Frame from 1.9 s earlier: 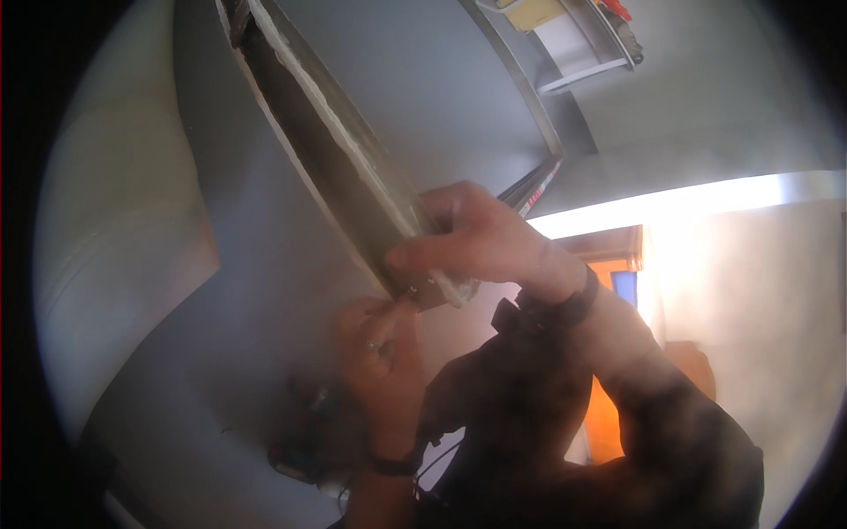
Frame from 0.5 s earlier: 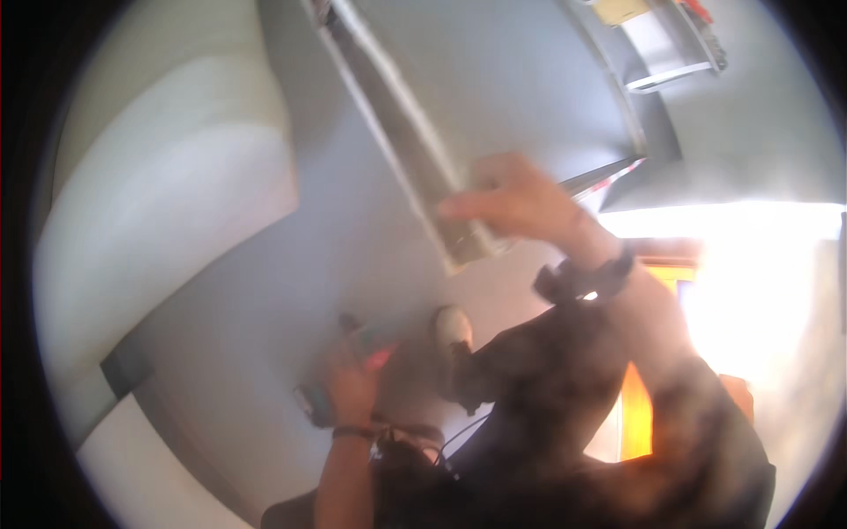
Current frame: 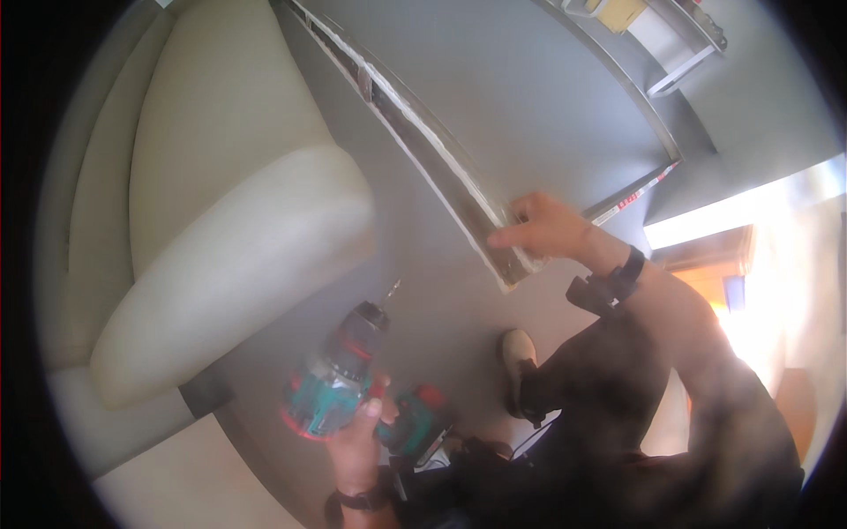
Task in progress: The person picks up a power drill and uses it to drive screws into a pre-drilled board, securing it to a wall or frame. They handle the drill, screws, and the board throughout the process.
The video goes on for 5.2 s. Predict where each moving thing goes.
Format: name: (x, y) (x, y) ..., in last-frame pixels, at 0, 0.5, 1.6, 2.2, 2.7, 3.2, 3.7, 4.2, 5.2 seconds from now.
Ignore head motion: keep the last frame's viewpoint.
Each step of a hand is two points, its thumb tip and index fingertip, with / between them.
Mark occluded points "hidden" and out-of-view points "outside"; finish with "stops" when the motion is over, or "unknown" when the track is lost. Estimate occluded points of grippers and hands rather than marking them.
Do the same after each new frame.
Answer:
teal and red cordless drill: (347, 384) (346, 374) (432, 320) (433, 322) (430, 317) (432, 312) (436, 304) stops
large rectangular metal frame: (421, 145) (422, 145) (437, 161) stops
left hand: (377, 399)/(368, 378) (370, 395)/(367, 372) (451, 354)/(441, 325) (451, 351)/(439, 328) (455, 348)/(442, 330) (455, 344)/(447, 329) (461, 342)/(451, 328) (461, 342)/(448, 328) (457, 341)/(450, 319)

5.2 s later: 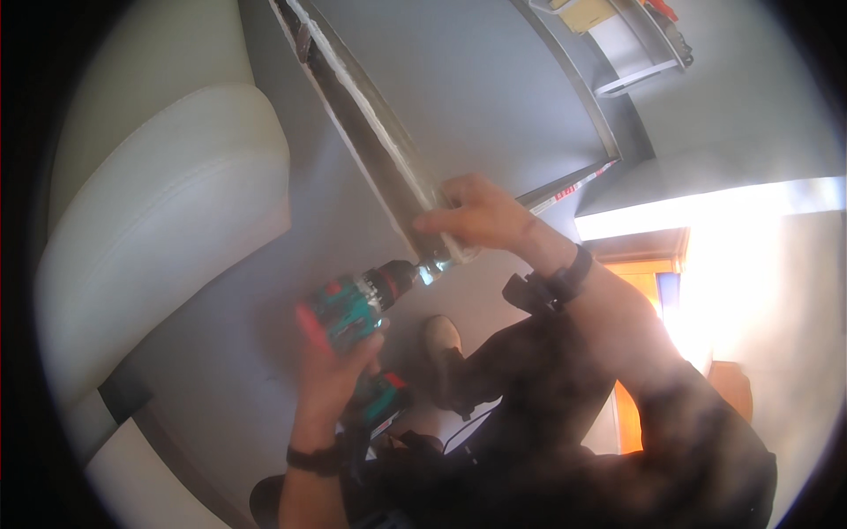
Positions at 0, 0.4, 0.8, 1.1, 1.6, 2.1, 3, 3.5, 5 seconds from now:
teal and red cordless drill: (351, 309) (322, 342) (332, 353) stops
large rectangular metal frame: (364, 130) (368, 159) (401, 148) (402, 150) (383, 176) (385, 164) (409, 170) (411, 173) (420, 157)
left hand: (377, 337)/(369, 312) (340, 358)/(318, 313) (365, 350)/(359, 322) (306, 348)/(297, 349) (270, 380)/(265, 379) (341, 298)/(342, 301) (353, 304)/(352, 305) (351, 303)/(350, 305) (410, 194)/(436, 186)
right hand: (423, 224)/(443, 222) (422, 227)/(443, 226) (441, 180)/(448, 186) (445, 177)/(454, 182) (428, 232)/(456, 233) (434, 221)/(447, 225) (455, 216)/(457, 217) (459, 217)/(455, 214) (499, 223)/(498, 207)

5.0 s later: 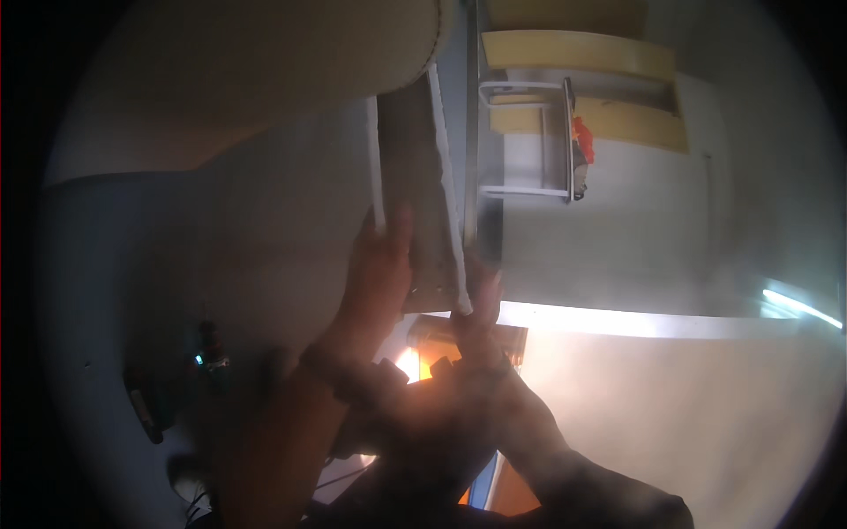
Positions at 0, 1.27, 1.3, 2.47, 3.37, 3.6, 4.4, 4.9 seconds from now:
teal and red cordless drill: (179, 386) (179, 386) (179, 386) (262, 345) (365, 336) (366, 326) (370, 329) (383, 329)
large rectangular metal frame: (416, 172) (405, 186) (412, 175) (422, 139) (424, 169) (424, 168) (416, 161) (427, 171)
left hand: (399, 204)/(403, 208) (323, 245)/(315, 232) (301, 258)/(288, 237) (317, 447)/(290, 373) (389, 413)/(376, 357) (393, 404)/(376, 357) (392, 405)/(382, 360) (404, 399)/(396, 351)
right hand: (469, 274)/(447, 256) (443, 225)/(428, 257) (445, 226)/(435, 260) (445, 218)/(438, 254) (455, 246)/(450, 277) (457, 242)/(453, 276) (450, 236)/(447, 274) (457, 245)/(458, 282)

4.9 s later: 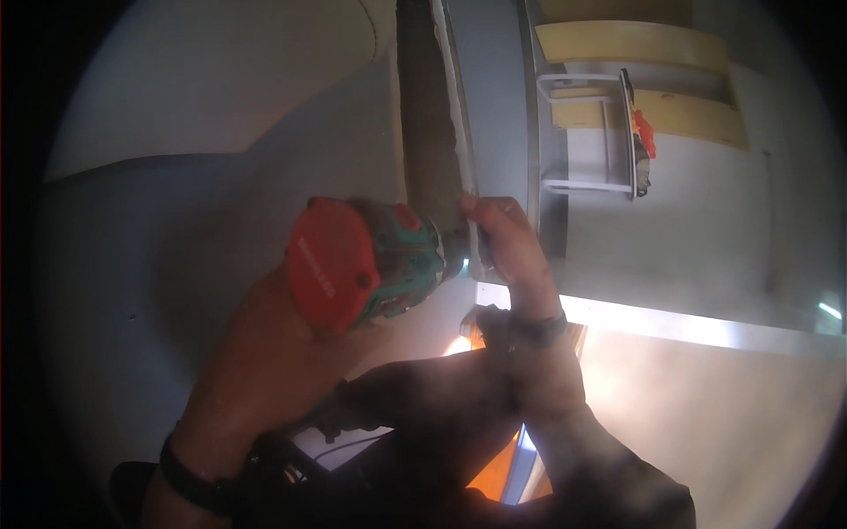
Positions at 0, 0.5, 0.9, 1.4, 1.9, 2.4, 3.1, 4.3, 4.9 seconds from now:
teal and red cordless drill: (369, 262) (358, 267) (369, 286) (327, 276) (345, 278) (347, 286) (346, 291) (356, 312) (349, 301)
large rectangular metal frame: (430, 126) (419, 121) (414, 129) (418, 132) (418, 132) (420, 138) (415, 138) (411, 155) (409, 149)
left hand: (378, 333)/(375, 282) (370, 340)/(363, 296) (365, 339)/(362, 296) (323, 341)/(318, 280) (361, 343)/(357, 291) (363, 353)/(357, 296) (357, 356)/(356, 301) (373, 366)/(361, 315) (374, 368)/(353, 310)
right hand: (463, 197)/(466, 237) (452, 195)/(455, 237) (445, 199)/(449, 241) (447, 201)/(446, 238) (447, 201)/(451, 239) (448, 206)/(447, 242) (444, 207)/(446, 242) (438, 217)/(439, 253) (434, 218)/(437, 254)

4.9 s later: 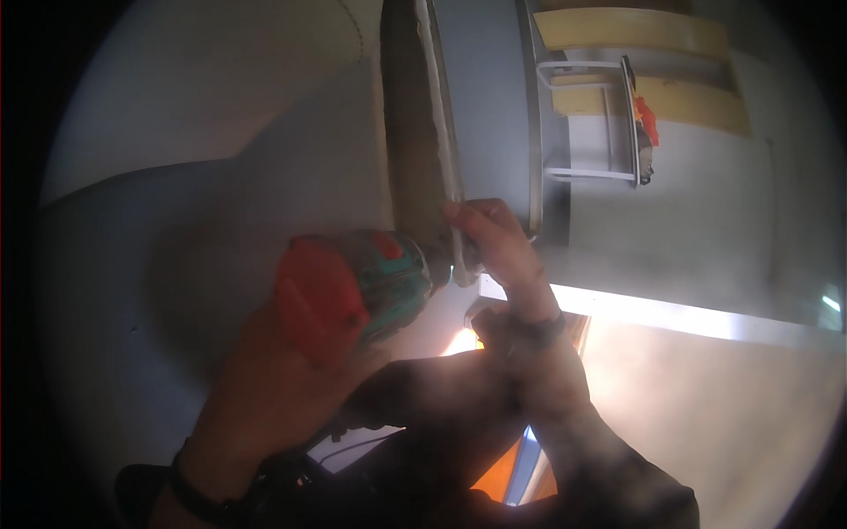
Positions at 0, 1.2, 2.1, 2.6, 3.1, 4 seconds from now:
teal and red cordless drill: (355, 291) (214, 332) hidden hidden outside hidden
large rectangular metal frame: (416, 130) (343, 176) (327, 157) stops
left hand: (381, 362)/(359, 301) (213, 348)/(195, 280) unknown
right hand: (444, 203)/(447, 242) (357, 239)/(362, 250) (256, 240)/(260, 238) (150, 336)/(150, 335) (291, 284)/(288, 288) (804, 239)/(802, 235)

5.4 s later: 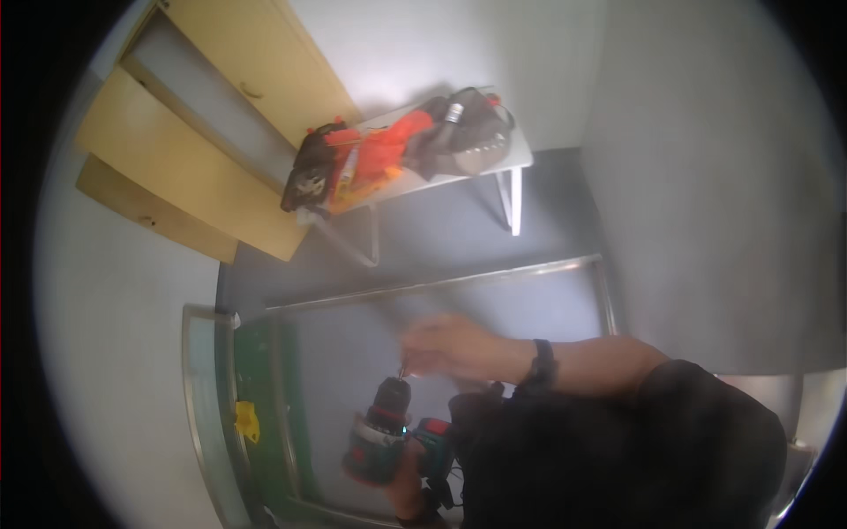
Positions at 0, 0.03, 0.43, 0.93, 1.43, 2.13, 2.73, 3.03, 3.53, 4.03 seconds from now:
teal and red cordless drill: (384, 439) (374, 432) (279, 344) (245, 308) (248, 336) (248, 315) stops
left hand: (413, 443)/(363, 415) (402, 434)/(355, 407) (297, 352)/(272, 330) (253, 310)/(236, 294) (237, 340)/(239, 342) (235, 315)/(239, 317) stops
right hand: (410, 339)/(404, 345) (396, 329)/(391, 335) (291, 250)/(291, 258) (252, 239)/(253, 247) (324, 199)/(330, 202) (329, 174)/(332, 176) (332, 175)/(331, 177) (327, 180)/(328, 181) (299, 204)/(301, 206) (326, 178)/(329, 179)

